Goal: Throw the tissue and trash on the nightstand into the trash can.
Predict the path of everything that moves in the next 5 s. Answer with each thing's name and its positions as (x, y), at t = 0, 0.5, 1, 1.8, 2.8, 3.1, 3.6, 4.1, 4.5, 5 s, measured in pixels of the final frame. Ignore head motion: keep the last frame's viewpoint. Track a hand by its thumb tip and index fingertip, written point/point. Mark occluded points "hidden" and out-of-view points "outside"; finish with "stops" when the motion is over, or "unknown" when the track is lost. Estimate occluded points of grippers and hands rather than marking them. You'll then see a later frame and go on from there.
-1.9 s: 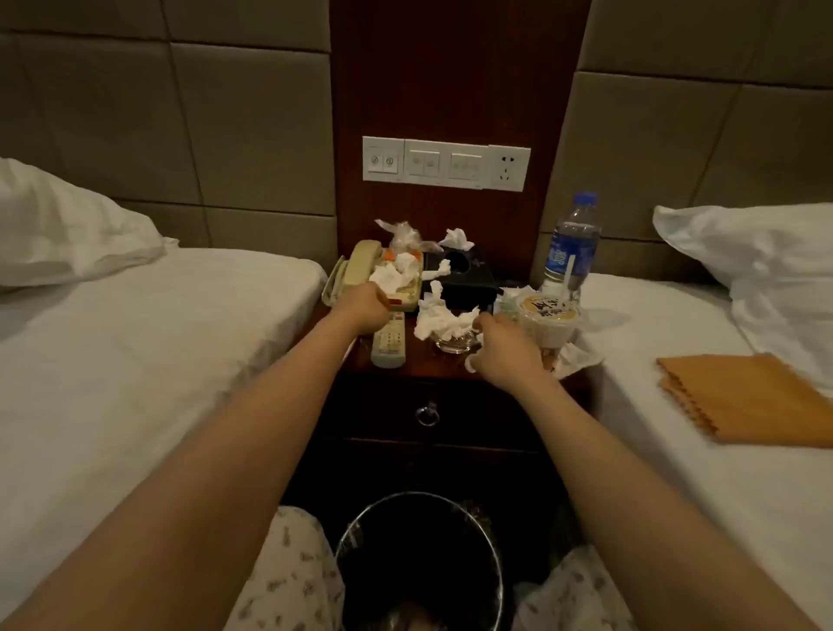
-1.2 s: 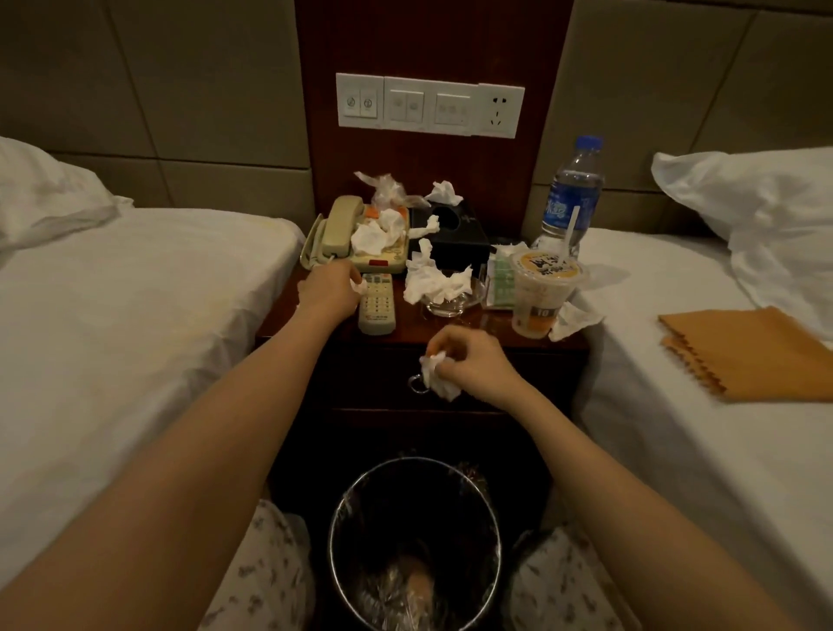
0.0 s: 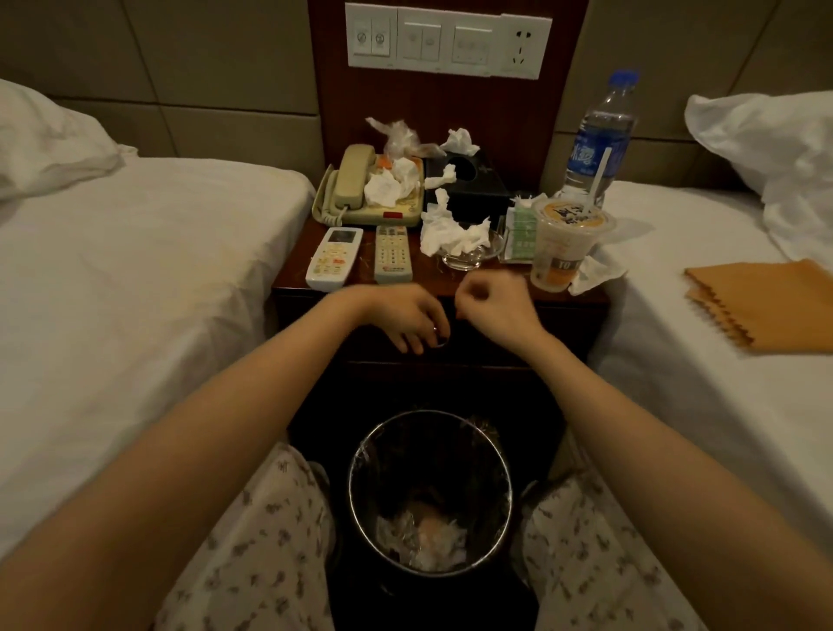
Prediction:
crumpled white tissue: (436, 225) (436, 217) (430, 225) (416, 396) hidden hidden hidden hidden hidden hidden
crumpled white tissue: (457, 239) (446, 239) (473, 191) (446, 448) (433, 537) (433, 537) hidden hidden hidden hidden
small crumpled white tissue: (479, 233) (479, 233) (479, 233) (479, 233) (458, 247) (454, 246) (441, 293) (478, 345) (448, 396) hidden
folded white tissue scrap: (595, 273) (595, 273) (595, 273) (595, 273) (595, 273) (595, 273) (595, 273) (588, 277) (554, 302) hidden
left hand: (429, 331)/(445, 338) (402, 229)/(429, 195) (418, 213)/(421, 206) (415, 382)/(425, 385) (430, 261)/(441, 269) (436, 272)/(444, 279) (452, 281)/(447, 262) (475, 329)/(481, 325) (455, 380)/(463, 380) (504, 286)/(512, 282)
right hand: (458, 297)/(448, 301) (462, 245)/(456, 243) (484, 202)/(482, 201) (465, 429)/(449, 423) (480, 236)/(464, 228) (471, 241)/(461, 219) (445, 295)/(438, 280) (609, 298)/(611, 268) (554, 306)/(564, 313) (582, 293)/(576, 288)

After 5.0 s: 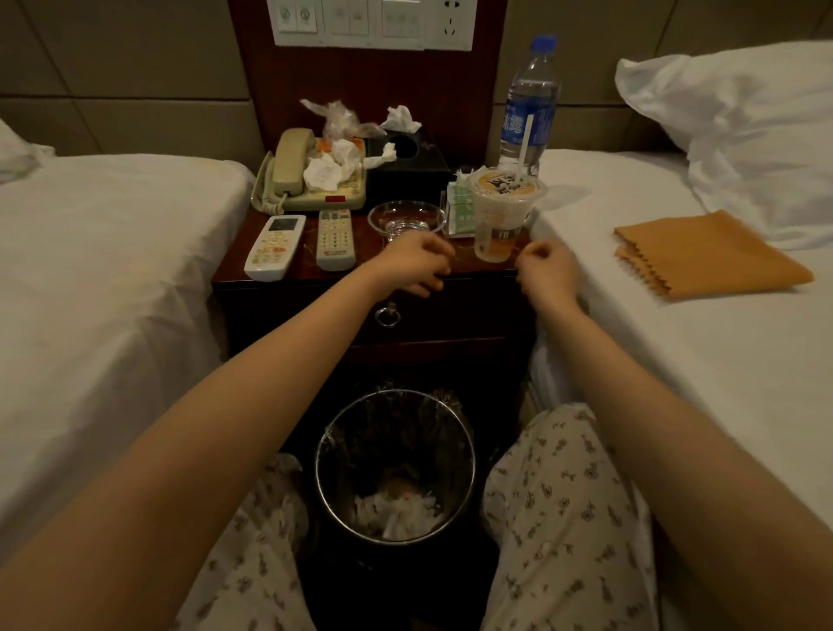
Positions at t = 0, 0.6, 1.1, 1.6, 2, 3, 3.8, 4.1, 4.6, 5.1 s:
plastic drink cup with straw: (501, 216) (457, 254) (404, 418) (384, 504) (384, 504) hidden hidden hidden hidden hidden
large crumpled white tissue: (332, 165) (332, 165) (332, 165) (332, 165) (332, 165) (346, 154) (329, 123) (346, 118) (347, 122) (342, 205)
small twisted white tissue: (380, 156) (380, 156) (380, 156) (380, 156) (380, 156) (361, 159) (374, 130) (406, 130) (403, 142) (389, 153)
crumpled white tissue: (401, 120) (401, 120) (401, 120) (401, 120) (401, 120) (401, 120) (401, 120) (398, 116) (394, 117) (391, 102)
left hand: (444, 259)/(453, 254) (437, 244)/(427, 216) (398, 402)/(392, 400) (389, 361)/(391, 345) (393, 289)/(408, 285) (349, 162)/(342, 135) (320, 122)/(327, 121) (329, 122)/(334, 107) (337, 118)/(335, 112) (361, 106)/(359, 102)
right hand: (520, 259)/(512, 255) (467, 257)/(484, 217) (397, 413)/(421, 386) (430, 372)/(445, 343) (420, 308)/(407, 306) (359, 162)/(356, 157) (381, 120)/(385, 111) (411, 115)/(416, 93) (401, 120)/(402, 110) (389, 115)/(387, 117)

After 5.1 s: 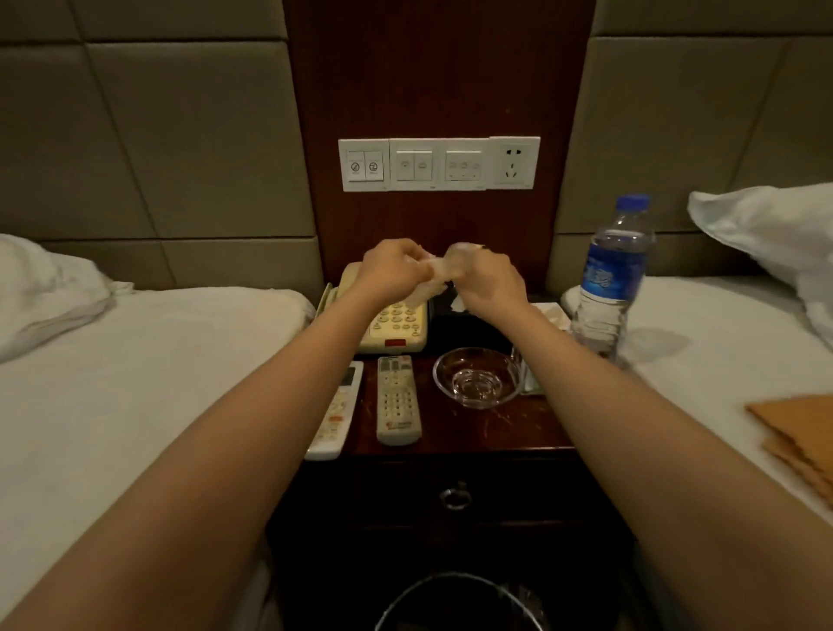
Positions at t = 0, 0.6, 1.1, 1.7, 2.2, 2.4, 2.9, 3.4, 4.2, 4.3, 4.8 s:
large crumpled white tissue: (401, 342) (389, 515) (407, 610) outside outside hidden hidden hidden hidden hidden hidden
small twisted white tissue: (458, 303) (489, 562) outside hidden hidden hidden hidden hidden hidden hidden hidden
clear plastic wrapper: (428, 281) (455, 555) outside outside hidden hidden hidden hidden hidden hidden hidden
crumpled white tissue: (461, 252) (519, 543) outside outside outside hidden hidden hidden hidden hidden hidden
crumpled white tissue: (553, 314) (553, 314) (553, 314) (553, 314) (553, 314) (553, 314) (564, 317) (539, 305) (505, 392) (499, 419) (478, 611)
left hand: (433, 264)/(430, 256) (453, 529)/(450, 536) outside/(430, 598) (471, 526)/(472, 529) (526, 319)/(532, 314) (541, 291)/(542, 273) (560, 324)/(558, 310) (542, 281)/(542, 275) (503, 365)/(505, 354) (494, 388)/(498, 380) (477, 598)/(478, 599)
right hand: (461, 269)/(456, 267) (485, 540)/(494, 551) outside (494, 551)/(488, 560) (591, 327)/(629, 314) (569, 311)/(619, 293) (590, 298)/(604, 288) (585, 301)/(604, 286) (515, 386)/(521, 360) (479, 427)/(481, 396) (483, 622)/(475, 600)

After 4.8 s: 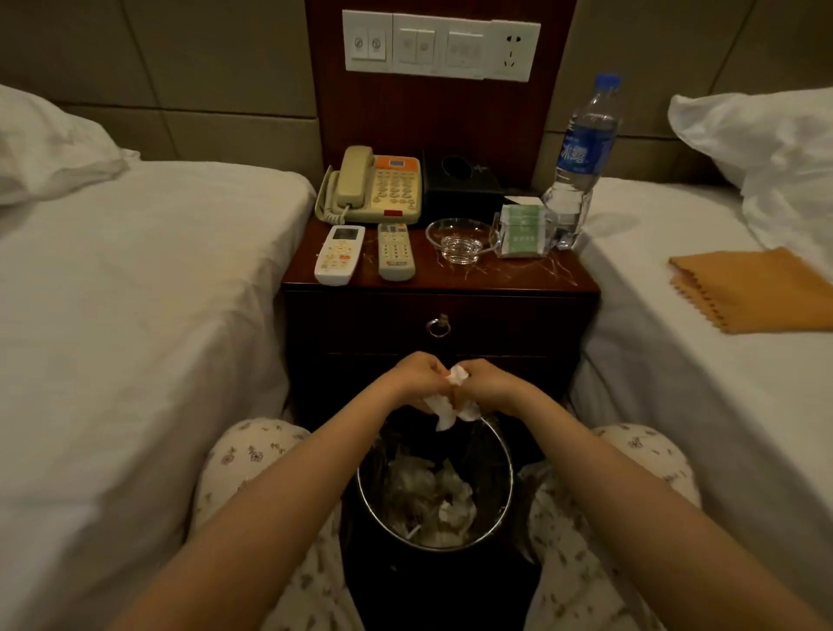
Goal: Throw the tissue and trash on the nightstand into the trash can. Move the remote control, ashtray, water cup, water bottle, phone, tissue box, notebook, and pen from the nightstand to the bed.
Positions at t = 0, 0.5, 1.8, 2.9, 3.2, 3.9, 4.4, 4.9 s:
crumpled white tissue: (450, 398) (442, 464) hidden hidden hidden hidden hidden hidden
white remote control: (340, 254) (340, 254) (340, 254) (228, 189) (229, 191) (237, 195) (195, 191) (195, 191)
grey remote control: (396, 251) (396, 251) (389, 243) (224, 142) (217, 156) (206, 162) stops
left hand: (450, 388)/(451, 386) (415, 400)/(414, 397) (336, 239)/(378, 229) (204, 199)/(211, 158) (209, 199)/(211, 160) (210, 194)/(224, 155) (305, 189)/(308, 157) (432, 236)/(420, 194)
right hand: (454, 405)/(449, 394) (452, 412)/(446, 402) (369, 259)/(408, 222) (243, 155)/(259, 135) (228, 169)/(232, 149) (257, 157)/(264, 149) (340, 156)/(350, 155) (475, 179)/(494, 161)

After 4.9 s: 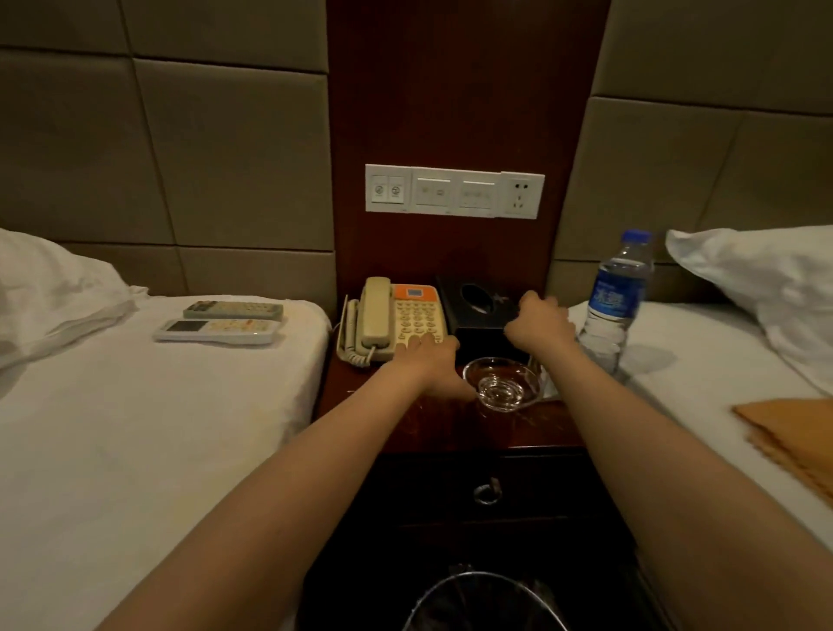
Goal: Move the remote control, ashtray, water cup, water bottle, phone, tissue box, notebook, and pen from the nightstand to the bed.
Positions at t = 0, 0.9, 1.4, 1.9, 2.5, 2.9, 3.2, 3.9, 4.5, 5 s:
glass ashtray: (500, 385) (507, 389) (451, 341) (298, 327) (152, 332) (140, 352) (134, 352) stops
clear stand with green card: (547, 381) (559, 369) (530, 343) (382, 332) (226, 334) (202, 346) stops
left hand: (477, 391)/(455, 340) (541, 406)/(494, 345) (490, 353)/(436, 289) (338, 334)/(275, 281) (196, 326)/(128, 288) (185, 345)/(120, 307) (176, 353)/(120, 297) (301, 294)/(298, 265) (481, 299)/(479, 276) (553, 318)/(547, 295)
right hand: (511, 325)/(526, 304) (537, 366)/(582, 341) (509, 341)/(553, 311) (376, 330)/(411, 292) (227, 341)/(254, 305) (205, 354)/(224, 315) (207, 353)/(226, 307) (355, 307)/(358, 280) (533, 296)/(532, 279) (598, 292)/(646, 278)

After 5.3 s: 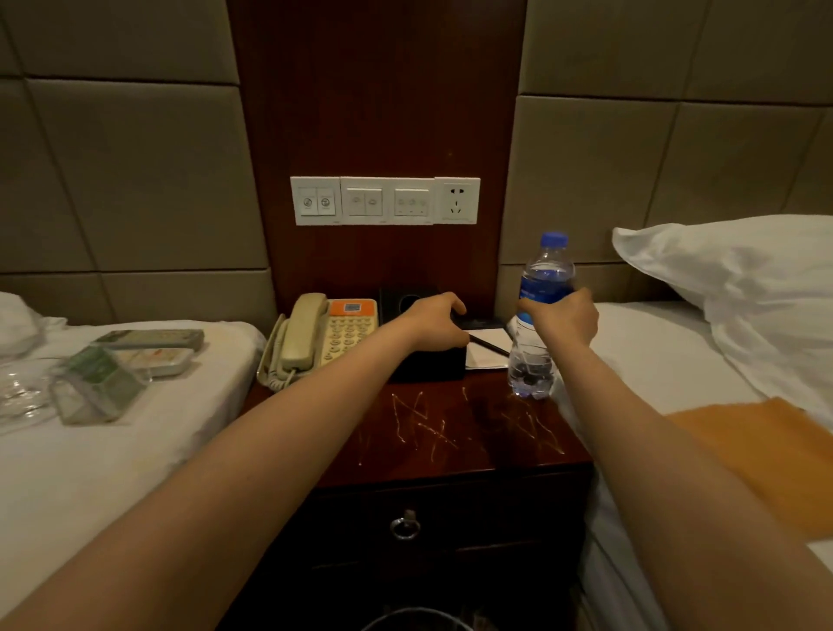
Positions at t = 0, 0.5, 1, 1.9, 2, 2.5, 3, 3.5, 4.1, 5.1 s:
water bottle with blue label: (541, 316) (417, 284) (198, 322) outside outside outside stops
beige corded telephone: (320, 338) (320, 338) (320, 338) (320, 338) (320, 338) (320, 338) (320, 338) (322, 341) (318, 335) (267, 372)
left hand: (467, 333)/(462, 305) (431, 309)/(383, 243) (178, 360)/(154, 309) outside outside outside (181, 369)/(187, 378) (269, 368)/(251, 352) (256, 354)/(252, 364) (167, 405)/(154, 409)
right hand: (519, 301)/(562, 292) (400, 245)/(435, 265) (120, 284)/(183, 310) outside outside outside (266, 356)/(259, 356) (364, 363)/(369, 366) (354, 338)/(357, 351) (328, 367)/(317, 375)

